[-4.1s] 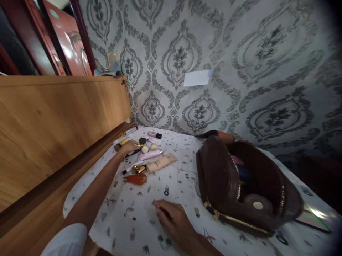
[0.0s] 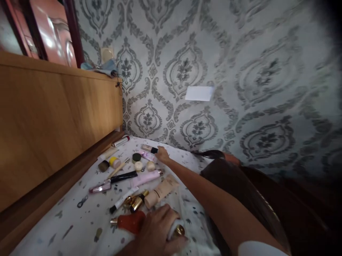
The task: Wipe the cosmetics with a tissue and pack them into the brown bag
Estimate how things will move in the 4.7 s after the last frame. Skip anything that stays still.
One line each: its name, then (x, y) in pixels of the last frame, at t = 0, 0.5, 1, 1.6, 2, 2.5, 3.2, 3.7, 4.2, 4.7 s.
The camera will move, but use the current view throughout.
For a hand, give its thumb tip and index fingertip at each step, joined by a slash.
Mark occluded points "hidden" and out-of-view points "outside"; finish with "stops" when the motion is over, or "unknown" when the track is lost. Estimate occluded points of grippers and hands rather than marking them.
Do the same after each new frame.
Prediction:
shiny gold cosmetic tube: (179, 231) (175, 223) outside outside hidden hidden hidden hidden hidden hidden
white tissue: (174, 228) (171, 221) (160, 207) outside (173, 239) outside (167, 255) (175, 251) (182, 251) outside
beige glass foundation bottle: (146, 148) (152, 151) (183, 197) outside outside outside outside outside outside outside
black square bottle cap: (154, 150) (160, 150) (205, 194) outside outside outside (175, 223) (185, 234) (193, 247) outside
left hand: (184, 242)/(181, 222) (176, 224)/(177, 214) (163, 207)/(166, 201) outside/(203, 254) (182, 238)/(180, 230) outside/(221, 255) (177, 212)/(170, 208) (186, 225)/(181, 216) (197, 244)/(190, 237) outside/(205, 244)
right hand: (153, 151)/(155, 148) (155, 147)/(157, 146) (205, 191)/(199, 188) outside/(220, 248) outside/(207, 246) outside/(202, 241) outside/(189, 255) outside/(189, 244) outside/(195, 231) outside

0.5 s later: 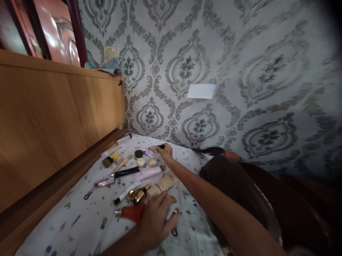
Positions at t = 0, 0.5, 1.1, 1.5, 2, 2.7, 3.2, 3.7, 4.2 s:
shiny gold cosmetic tube: (176, 212) (175, 246) outside outside stops
white tissue: (172, 212) (162, 199) (199, 252) (174, 227) (201, 250) (168, 240) (176, 237) (182, 237) (195, 249)
beige glass foundation bottle: (154, 148) (183, 188) outside outside outside outside outside outside outside
black square bottle cap: (162, 146) (204, 185) (218, 244) (210, 246) outside (174, 212) (184, 221) (190, 233) (204, 245)
left hand: (176, 214)/(177, 205) (164, 199)/(167, 194) (204, 254)/(201, 239) (182, 226)/(180, 220) (217, 255)/(218, 241) (177, 203)/(171, 199) (186, 214)/(181, 206) (196, 231)/(189, 225) (201, 242)/(203, 231)
right hand: (157, 144)/(159, 143) (204, 183)/(199, 181) (232, 251)/(217, 234) (219, 249)/(205, 233) (218, 253)/(201, 230) outside/(188, 242) outside/(188, 232) outside/(195, 220) outside/(202, 249)

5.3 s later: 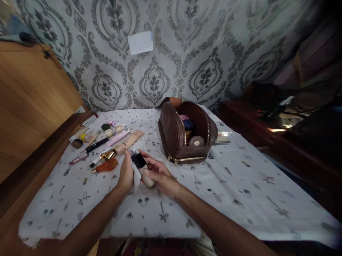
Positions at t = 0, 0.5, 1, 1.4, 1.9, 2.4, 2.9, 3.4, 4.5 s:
white tissue: (136, 173) (140, 174) (138, 156) (140, 167) (135, 156) (132, 158) (142, 169) (146, 156) (143, 158)
beige glass foundation bottle: (146, 176) (149, 167) (152, 169) (150, 169) (154, 165) (152, 167) (149, 169) (152, 160) (146, 162)
black square bottle cap: (139, 161) (143, 154) (145, 154) (143, 153) (146, 153) (144, 155) (146, 151) (149, 144) (143, 145)
left hand: (126, 147)/(142, 152) (140, 156)/(139, 143) (140, 156)/(142, 147) (141, 154)/(145, 156) (136, 156)/(140, 147) (132, 153)/(135, 145) (143, 157)/(148, 150) (150, 165)/(145, 148) (141, 162)/(143, 154)
right hand: (144, 171)/(138, 163) (143, 167)/(146, 152) (147, 163)/(149, 150) (151, 158)/(148, 156) (148, 163)/(151, 154) (145, 164)/(146, 153) (150, 156)/(146, 150) (150, 147)/(152, 145) (148, 152)/(147, 145)

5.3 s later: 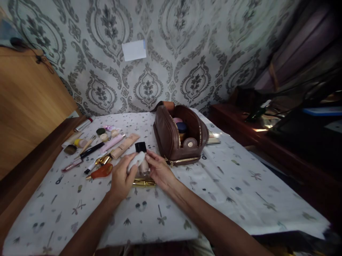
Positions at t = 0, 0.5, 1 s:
left hand: (135, 162)/(139, 154) (140, 164)/(141, 153) (142, 167)/(145, 157)

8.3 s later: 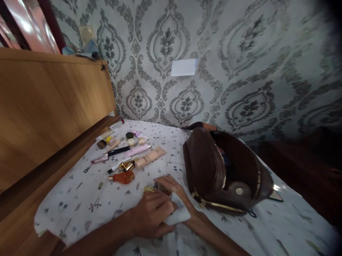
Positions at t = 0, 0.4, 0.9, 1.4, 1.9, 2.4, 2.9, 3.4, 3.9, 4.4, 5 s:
white tissue: (177, 211) (162, 198) (142, 175) (125, 163) (163, 190) (162, 182) (162, 178) (160, 185) (160, 180) (162, 181) (159, 187)
small jar with dark green lid: (130, 136) (130, 136) (128, 136) (138, 137) (151, 157) (174, 191) (174, 191) (174, 187) (175, 189) stops
left hand: (177, 222)/(179, 213) (161, 213)/(164, 198) (143, 186)/(147, 176) (122, 161)/(127, 157) (161, 183)/(162, 178) (163, 170)/(163, 166) (158, 169)/(160, 167) (159, 177)/(165, 172) (163, 177)/(164, 172) (165, 177)/(165, 174) (163, 174)/(164, 171)

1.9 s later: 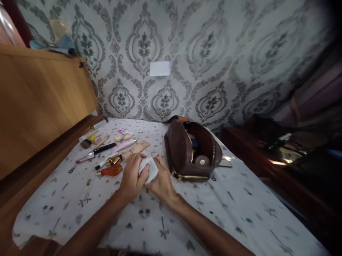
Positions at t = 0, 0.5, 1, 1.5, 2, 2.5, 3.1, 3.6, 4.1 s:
white tissue: (149, 169) (148, 165) (148, 162) (146, 166) (146, 163) (148, 164) (145, 169) (144, 161) (145, 162)
small jar with dark green lid: (137, 146) (157, 169) (157, 168) (157, 165) (158, 167) (157, 169) (157, 168) (159, 166) (159, 163)
left hand: (146, 163)/(147, 160) (148, 155)/(148, 152) (144, 155)/(146, 154) (145, 159)/(150, 157) (148, 160)/(149, 156) (150, 160)/(150, 159) (148, 158)/(149, 157) stops
right hand: (144, 172)/(146, 169) (149, 176)/(154, 164) (158, 173)/(158, 161) (163, 165)/(159, 160) (158, 169)/(155, 163) (158, 169)/(154, 164) (163, 165)/(156, 164) (165, 159)/(156, 164) (166, 162)/(159, 163)

